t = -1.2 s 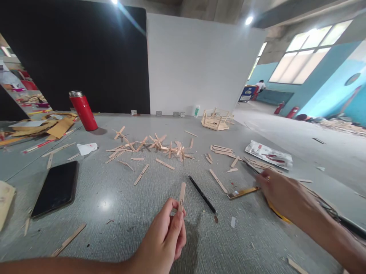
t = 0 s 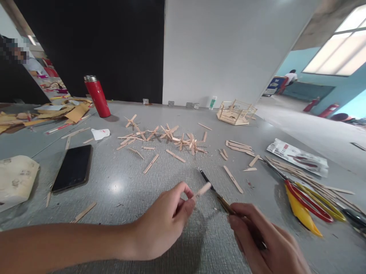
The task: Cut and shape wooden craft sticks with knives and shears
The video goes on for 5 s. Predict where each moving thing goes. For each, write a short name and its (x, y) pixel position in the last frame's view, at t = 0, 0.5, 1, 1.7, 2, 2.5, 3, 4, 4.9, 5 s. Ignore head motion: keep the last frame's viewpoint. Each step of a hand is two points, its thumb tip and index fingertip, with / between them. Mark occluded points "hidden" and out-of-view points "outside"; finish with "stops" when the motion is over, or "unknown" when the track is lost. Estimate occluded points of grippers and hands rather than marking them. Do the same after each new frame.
wooden craft stick: (198, 194) (200, 213) (229, 252) (202, 223) (200, 208) (194, 205) (195, 204) (194, 206) (190, 203) (191, 204)
slim yellow and black utility knife: (236, 215) (226, 218) (230, 214) (223, 221) (226, 212) (218, 229) (203, 218) (203, 227) (202, 221) (202, 222)
left hand: (198, 198)/(194, 211) (200, 204)/(197, 212) (214, 245)/(210, 237) (205, 215)/(195, 214) (195, 215)/(186, 236) (190, 212)/(178, 229) (191, 212)/(180, 230) (192, 211)/(185, 231) (185, 209)/(179, 224) (186, 210)/(180, 225)
right hand: (228, 217)/(226, 214) (215, 216)/(213, 217) (212, 218)/(216, 219) (211, 223)/(211, 220) (221, 216)/(216, 207) (215, 232)/(200, 210) (224, 254)/(203, 213) (205, 218)/(193, 214) (205, 221)/(191, 224) (204, 219)/(192, 226)

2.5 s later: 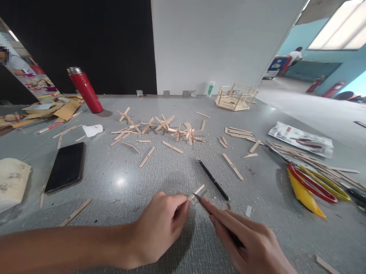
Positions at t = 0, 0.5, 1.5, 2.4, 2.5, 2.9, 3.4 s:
wooden craft stick: (193, 196) (193, 195) (193, 197) (189, 194) (189, 195) (184, 190) (192, 195)
slim yellow and black utility knife: (218, 218) (203, 207) (203, 217) (201, 211) (200, 212) (197, 220) (203, 212)
left hand: (188, 203)/(177, 220) (189, 203)/(179, 222) (191, 202)/(184, 222) (184, 200)/(178, 215) (185, 201)/(179, 216) (183, 196)/(174, 210) (186, 200)/(180, 212)
right hand: (215, 221)/(199, 200) (225, 241)/(202, 203) (204, 208)/(193, 205) (205, 211)/(191, 214) (203, 209)/(191, 217) (203, 214)/(195, 226) (208, 207)/(192, 202)

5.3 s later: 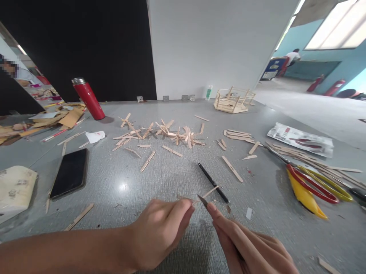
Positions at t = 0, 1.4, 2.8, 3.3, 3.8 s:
wooden craft stick: (202, 198) (196, 185) (193, 189) stops
slim yellow and black utility knife: hidden (216, 213) (215, 218) (202, 206) (201, 208)
left hand: (188, 211)/(190, 222) (189, 192)/(183, 204) (188, 191)/(180, 204) (186, 191)/(182, 204) (185, 196)/(184, 209)

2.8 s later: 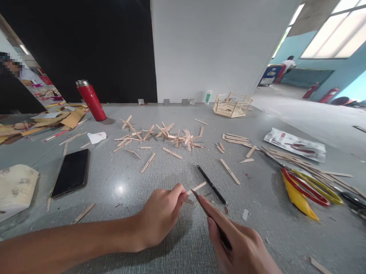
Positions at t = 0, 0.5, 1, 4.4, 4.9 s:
wooden craft stick: (192, 190) (190, 192) (190, 192) (212, 227) (208, 225)
slim yellow and black utility knife: (213, 218) (200, 207) (200, 208) hidden hidden
left hand: (187, 191)/(179, 205) (185, 192)/(181, 205) (184, 197)/(182, 210) (209, 233)/(210, 233) (205, 233)/(207, 230)
right hand: (211, 220)/(199, 197) (201, 208)/(190, 196) (195, 212)/(189, 196) unknown

